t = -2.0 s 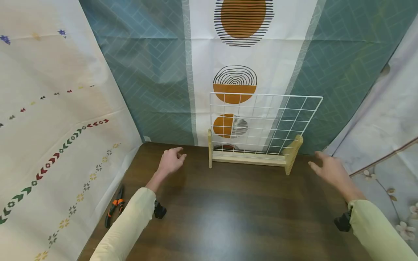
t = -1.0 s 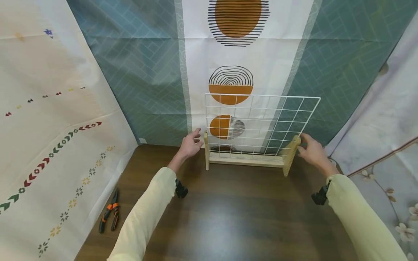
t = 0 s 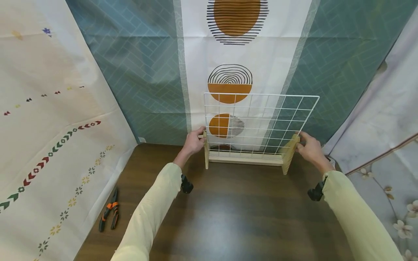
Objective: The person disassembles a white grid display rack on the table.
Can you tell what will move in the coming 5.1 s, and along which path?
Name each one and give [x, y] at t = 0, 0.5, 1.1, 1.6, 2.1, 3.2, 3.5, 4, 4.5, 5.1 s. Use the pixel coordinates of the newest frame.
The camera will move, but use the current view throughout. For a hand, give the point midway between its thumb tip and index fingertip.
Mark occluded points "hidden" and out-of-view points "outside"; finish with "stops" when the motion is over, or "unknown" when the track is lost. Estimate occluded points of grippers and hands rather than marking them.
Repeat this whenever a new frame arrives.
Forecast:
white wire grid panel: [253, 126] [252, 128] [249, 129] [246, 132] [244, 135] [241, 139] [239, 141] [237, 142] [234, 144] [231, 145]
wooden rack base: [246, 158] [245, 160] [243, 161] [240, 164] [239, 167] [236, 171] [235, 172] [233, 173] [232, 175] [229, 176]
left hand: [204, 132] [203, 134] [200, 138] [197, 142] [194, 146] [190, 154] [188, 157] [186, 160] [184, 163] [180, 167]
right hand: [295, 138] [295, 138] [292, 139] [290, 141] [288, 143] [284, 145] [282, 145] [280, 145] [277, 145] [274, 145]

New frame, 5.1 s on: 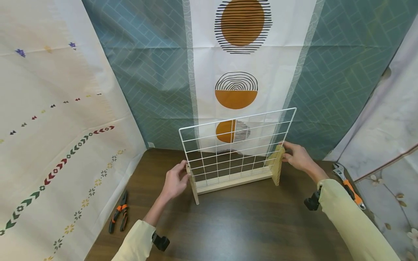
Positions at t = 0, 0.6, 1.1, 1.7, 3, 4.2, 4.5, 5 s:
white wire grid panel: [237, 149] [234, 150] [232, 151] [229, 152] [226, 153] stops
wooden rack base: [235, 180] [233, 181] [231, 182] [229, 182] [226, 183] stops
left hand: [188, 169] [185, 172] [183, 174] [180, 176] [176, 177] stops
right hand: [279, 149] [277, 149] [275, 149] [272, 149] [262, 155] [224, 158] stops

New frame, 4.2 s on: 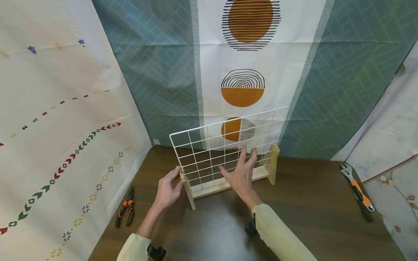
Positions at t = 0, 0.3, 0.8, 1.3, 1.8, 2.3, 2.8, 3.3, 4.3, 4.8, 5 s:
white wire grid panel: [231, 151] [231, 151] [231, 151] [231, 151] [231, 144] [230, 138] [231, 130] [232, 124] [236, 113] [241, 112] [247, 113]
right hand: [229, 156] [229, 155] [229, 156] [230, 156] [229, 149] [229, 143] [230, 136] [230, 131] [237, 120] [242, 121] [247, 123]

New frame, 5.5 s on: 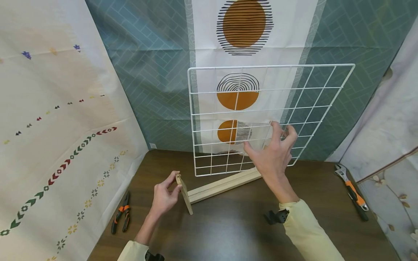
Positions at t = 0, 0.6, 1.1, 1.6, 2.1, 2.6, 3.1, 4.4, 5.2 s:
white wire grid panel: [261, 123] [280, 133] [285, 141] [287, 145] [286, 148] [284, 150] hidden [283, 153] [283, 155]
wooden rack base: [226, 184] [225, 184] [223, 185] [221, 185] [220, 186] [218, 186] [217, 186] [211, 185] [208, 185]
left hand: [179, 180] [178, 183] [176, 186] [175, 188] [173, 192] [173, 194] [172, 196] [170, 201] [169, 205]
right hand: [257, 131] [275, 141] [280, 148] [282, 152] [282, 156] [281, 157] unknown

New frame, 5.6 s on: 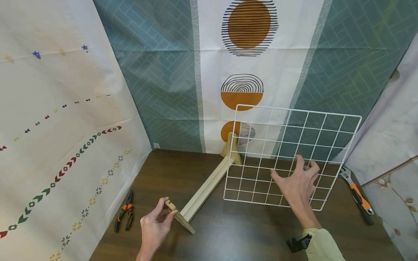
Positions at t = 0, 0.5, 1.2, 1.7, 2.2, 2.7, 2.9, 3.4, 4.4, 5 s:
white wire grid panel: [286, 157] [285, 158] [283, 160] [281, 163] [280, 164] [278, 167] [277, 169] [272, 170] [266, 178] [264, 181]
wooden rack base: [210, 186] [208, 186] [205, 186] [203, 185] [201, 185] [198, 184] [197, 184] stops
right hand: [284, 163] [283, 164] [282, 165] [281, 167] [280, 168] [279, 171] [278, 171] [273, 173] [266, 178] [264, 181]

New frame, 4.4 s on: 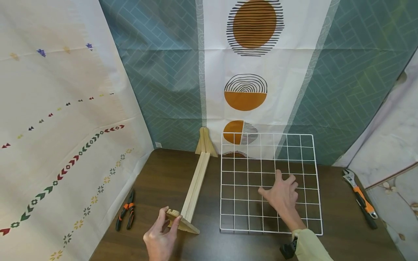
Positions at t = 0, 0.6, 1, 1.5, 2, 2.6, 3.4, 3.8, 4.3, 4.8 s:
white wire grid panel: [268, 179] [267, 183] [266, 185] [263, 186] [259, 188] [257, 190] [255, 191] [254, 192] [253, 193] [252, 194]
right hand: [269, 179] [267, 182] [266, 184] [263, 184] [259, 186] [256, 186] [253, 186] [251, 187] stops

